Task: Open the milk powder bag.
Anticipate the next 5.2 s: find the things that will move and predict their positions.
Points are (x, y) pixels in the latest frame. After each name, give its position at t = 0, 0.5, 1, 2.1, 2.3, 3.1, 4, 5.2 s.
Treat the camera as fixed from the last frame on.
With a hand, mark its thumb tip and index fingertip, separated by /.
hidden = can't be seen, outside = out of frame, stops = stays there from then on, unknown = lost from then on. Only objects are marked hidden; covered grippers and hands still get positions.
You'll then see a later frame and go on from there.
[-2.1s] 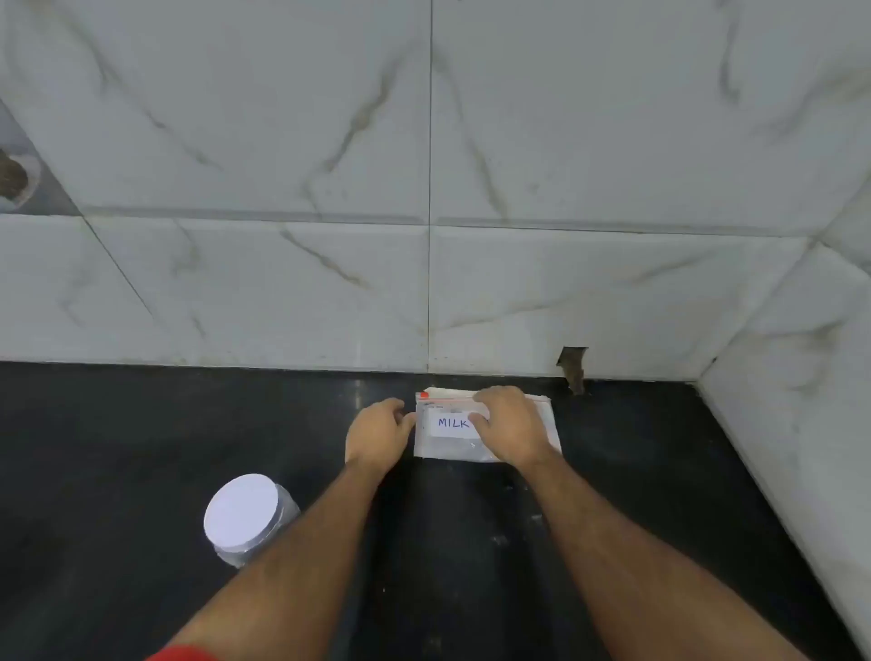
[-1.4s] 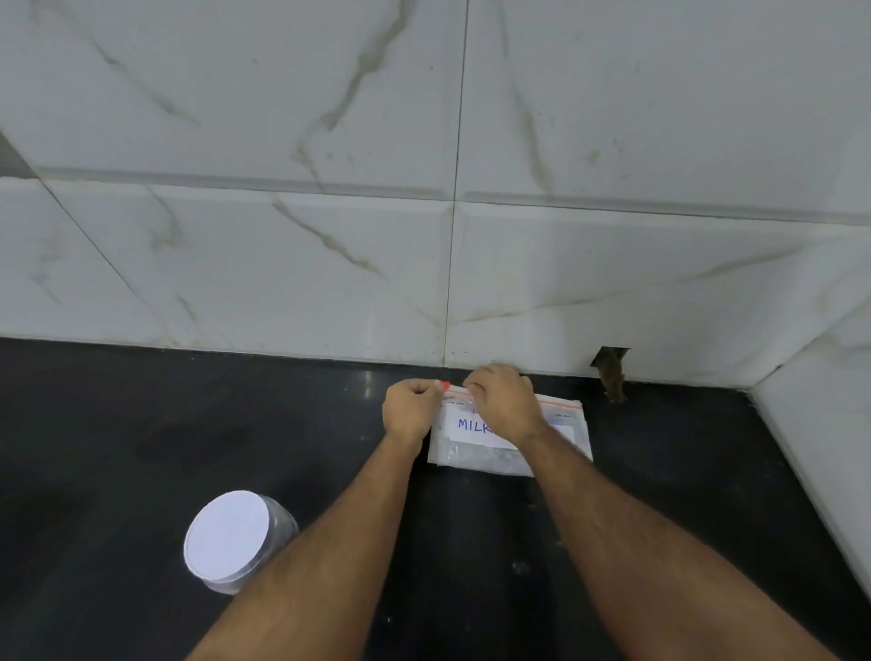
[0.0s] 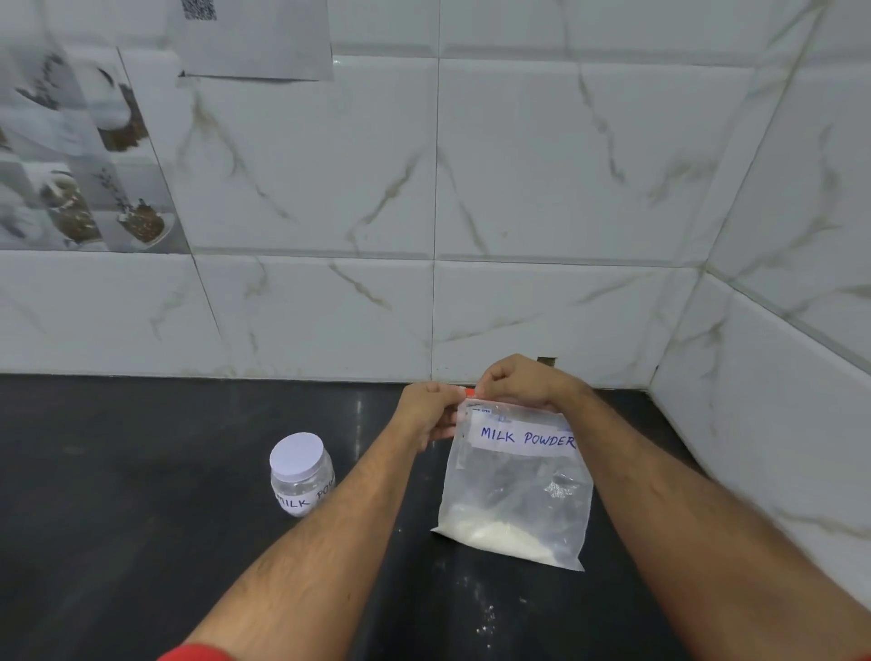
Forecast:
clear zip bag of milk powder: (517, 481) (516, 475) (515, 473) (491, 445) (487, 441) (472, 424) (473, 428) (492, 441)
left hand: (463, 393)/(465, 397) (458, 388)/(458, 394) (453, 384)/(458, 392) (418, 373)/(424, 379) (412, 369)/(418, 375) (396, 359)/(402, 364) (401, 362)/(399, 359) (439, 376)/(425, 392)
right hand: (475, 395)/(481, 402) (466, 387)/(472, 398) (478, 383)/(481, 393) (511, 372)/(510, 382) (521, 371)/(521, 379) (549, 368)/(551, 378) (490, 383)/(491, 386) (549, 375)/(536, 378)

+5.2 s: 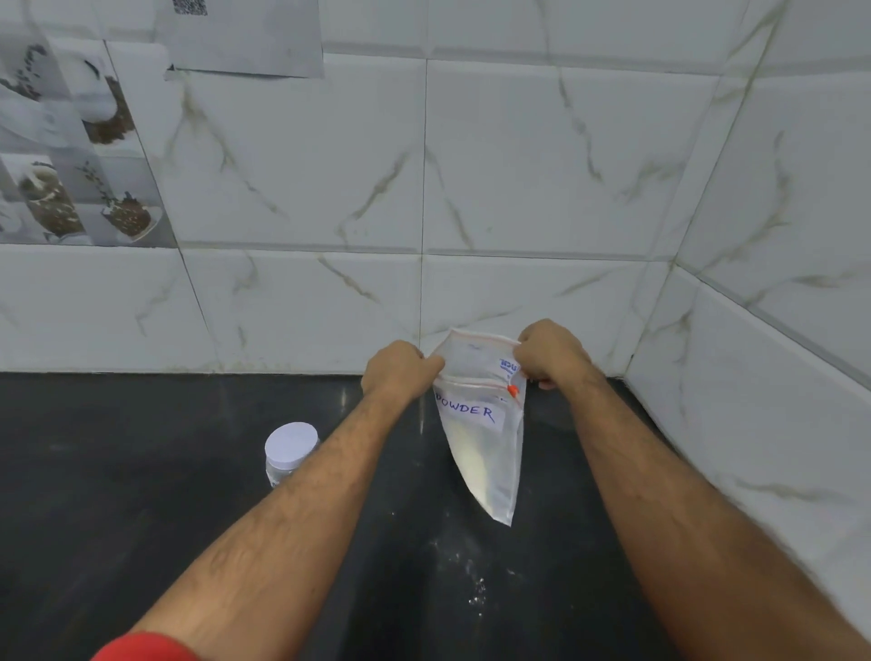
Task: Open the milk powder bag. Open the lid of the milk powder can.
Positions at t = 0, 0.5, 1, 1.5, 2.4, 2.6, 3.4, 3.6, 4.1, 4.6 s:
clear zip bag of milk powder: (483, 420) (532, 445) (527, 449) (460, 505) stops
clear labelled milk powder jar: (282, 472) (282, 472) (282, 472) (282, 472) (290, 483) (312, 482) (319, 448) (328, 445) (332, 446) (347, 447)
round white jar lid: (291, 444) (291, 444) (291, 444) (291, 444) (302, 444) (312, 438) (345, 394) (354, 391) (345, 390) (352, 399)
left hand: (431, 364)/(418, 379) (490, 402)/(488, 417) (498, 384)/(473, 412) (384, 412)/(381, 421) (314, 463)/(306, 417) (323, 450)/(316, 416) (366, 383)/(384, 377) (373, 385)/(391, 377) (370, 384)/(370, 362) (345, 400)/(349, 371)
right hand: (534, 361)/(522, 364) (567, 402)/(558, 399) (535, 378)/(550, 376) (402, 389)/(408, 378) (343, 488)/(358, 451) (327, 488)/(366, 448) (319, 456)/(346, 422) (323, 451)/(356, 417) (316, 464)/(369, 411) (329, 465)/(382, 413)

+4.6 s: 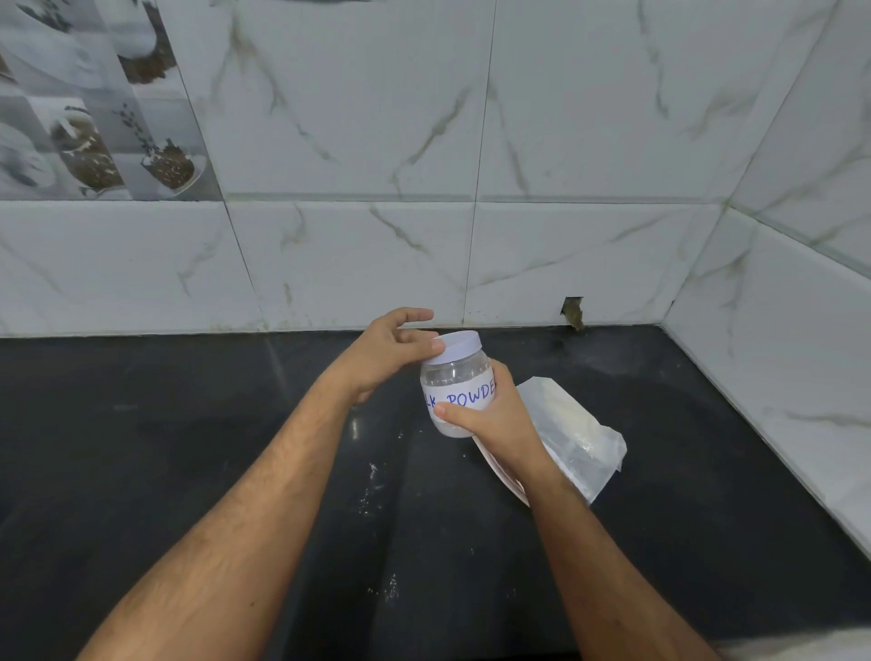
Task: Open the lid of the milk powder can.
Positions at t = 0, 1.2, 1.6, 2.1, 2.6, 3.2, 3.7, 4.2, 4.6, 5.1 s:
clear labelled milk powder jar: (459, 390) (470, 397) (468, 399) (462, 404) (461, 410) (462, 411) (466, 404) (460, 422) (458, 435) (418, 447)
round white jar lid: (453, 345) (461, 354) (458, 357) (454, 358) (444, 386) (442, 378) (384, 395) (345, 448) (345, 453) (339, 456)
left hand: (444, 347)/(436, 319) (452, 366)/(434, 321) (465, 370)/(446, 322) (475, 371)/(466, 322) (483, 350)/(443, 366) (466, 388)/(465, 367) (384, 368)/(402, 394) (339, 448)/(336, 446) (344, 452)/(322, 455) (383, 449)/(400, 425)
right hand: (432, 409)/(469, 360) (442, 422)/(487, 367) (441, 425)/(482, 368) (434, 431)/(473, 374) (434, 441)/(474, 378) (433, 444)/(479, 378) (440, 438)/(480, 384) (435, 455)/(474, 406) (436, 461)/(470, 416) (405, 484)/(427, 429)

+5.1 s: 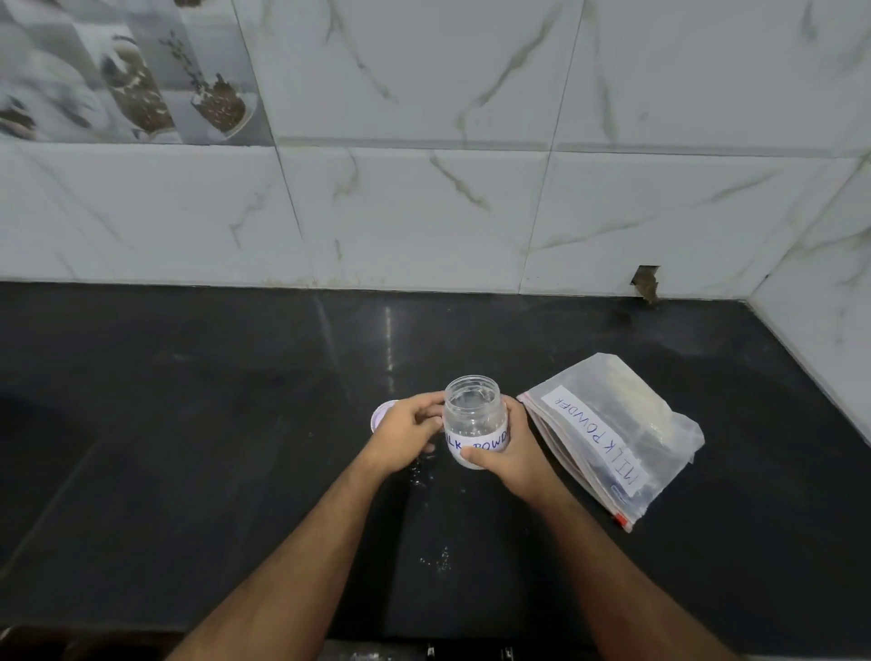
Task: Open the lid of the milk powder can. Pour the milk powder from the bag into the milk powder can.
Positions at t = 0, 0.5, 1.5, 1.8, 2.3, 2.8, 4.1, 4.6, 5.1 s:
clear zip bag of milk powder: (612, 433) (612, 433) (605, 413) (609, 399) (647, 365) (645, 370) (650, 392) (640, 403) (634, 390)
clear labelled milk powder jar: (475, 423) (462, 404) (496, 409) stops
left hand: (437, 421)/(456, 398) (427, 416)/(442, 392) (533, 441)/(534, 443) (588, 424)/(568, 433) (634, 304)/(632, 300) (623, 306)/(621, 303) (662, 353)/(656, 346) (662, 381)/(633, 365) (653, 350)/(642, 359)
right hand: (460, 459)/(483, 403) (467, 440)/(472, 385) (571, 463)/(588, 435) (617, 415)/(615, 414) (748, 307)/(734, 314) (757, 316)/(730, 316) (693, 350)/(686, 337) (690, 339)/(682, 335) (722, 312)/(708, 313)

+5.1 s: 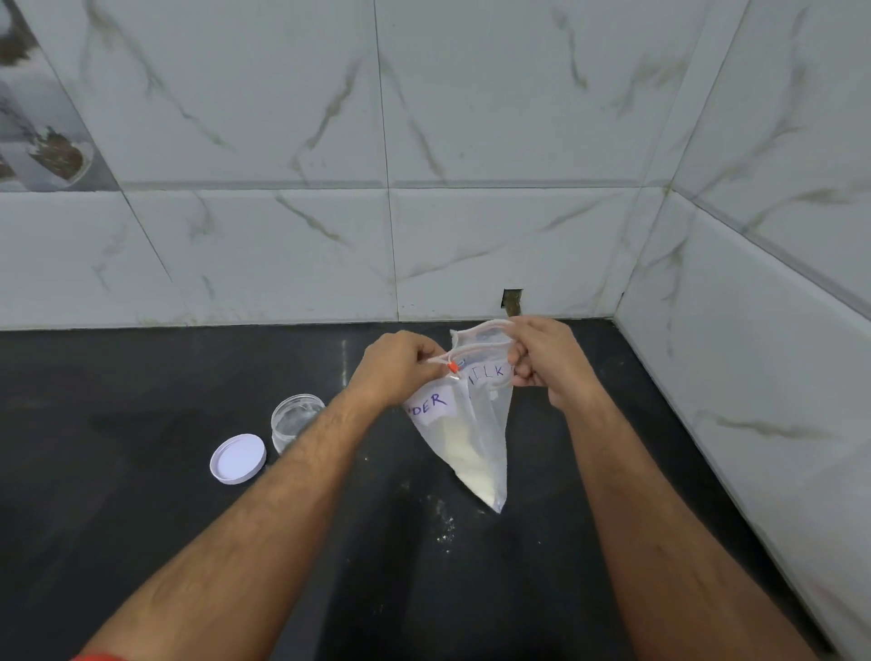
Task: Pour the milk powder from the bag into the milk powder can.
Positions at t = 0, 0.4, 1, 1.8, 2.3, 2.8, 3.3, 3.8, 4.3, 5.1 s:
clear zip bag of milk powder: (467, 409) (456, 365) (433, 321) (398, 314) (426, 325) (418, 326) (420, 317) (443, 313) (426, 276) (358, 312)
left hand: (449, 369)/(438, 378) (434, 301)/(434, 302) (364, 279)/(367, 256) (359, 267)/(356, 273) (355, 318)/(368, 304) (358, 313)/(363, 299) (351, 294)/(363, 281) (395, 241)/(407, 246) (414, 208)/(421, 222) (286, 323)/(285, 317)
right hand: (511, 330)/(500, 331) (528, 353)/(520, 362) (526, 295)/(504, 300) (487, 319)/(484, 328) (504, 276)/(505, 286) (500, 279)/(499, 287) (507, 284)/(511, 278) (525, 340)/(525, 345) (451, 366)/(378, 386) (449, 312)/(437, 303)

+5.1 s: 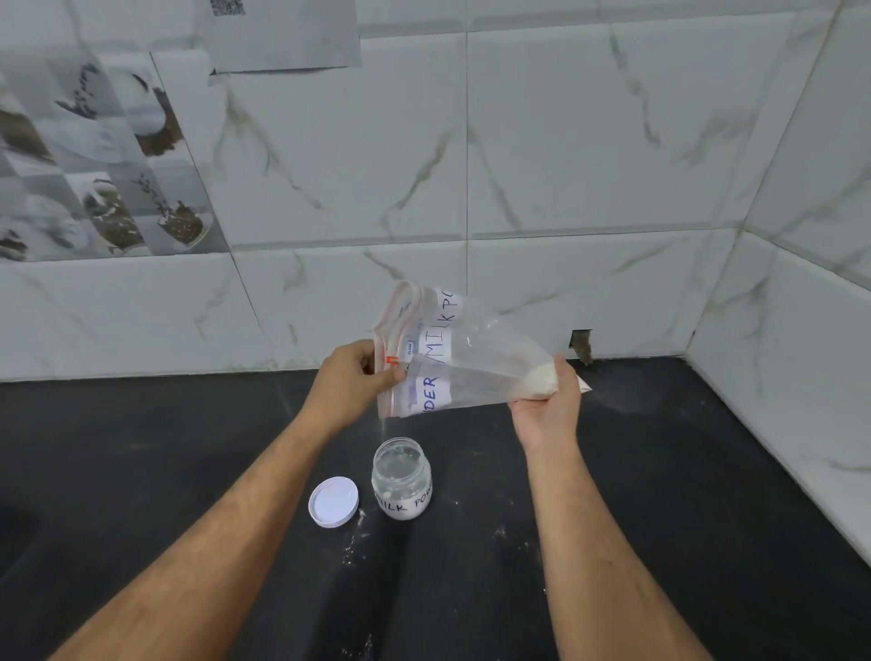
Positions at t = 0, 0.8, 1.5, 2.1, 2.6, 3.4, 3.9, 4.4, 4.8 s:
clear zip bag of milk powder: (463, 358) (440, 380) (421, 390) (410, 388) (413, 396) (407, 400) (400, 394) (375, 395) (362, 397)
left hand: (402, 370)/(399, 365) (393, 428)/(397, 414) (385, 450)/(367, 467) (386, 452)/(379, 466) (382, 456)/(382, 464) (382, 456)/(378, 464) (382, 454)/(375, 467) (379, 459)/(384, 457) (380, 459)/(382, 457)
right hand: (547, 356)/(532, 347) (520, 351)/(517, 345) (479, 341)/(481, 340) (452, 332)/(456, 331) (517, 324)/(471, 337) (474, 335)/(455, 342) (455, 326)/(436, 328) (393, 344)/(407, 325) (357, 355)/(377, 320)

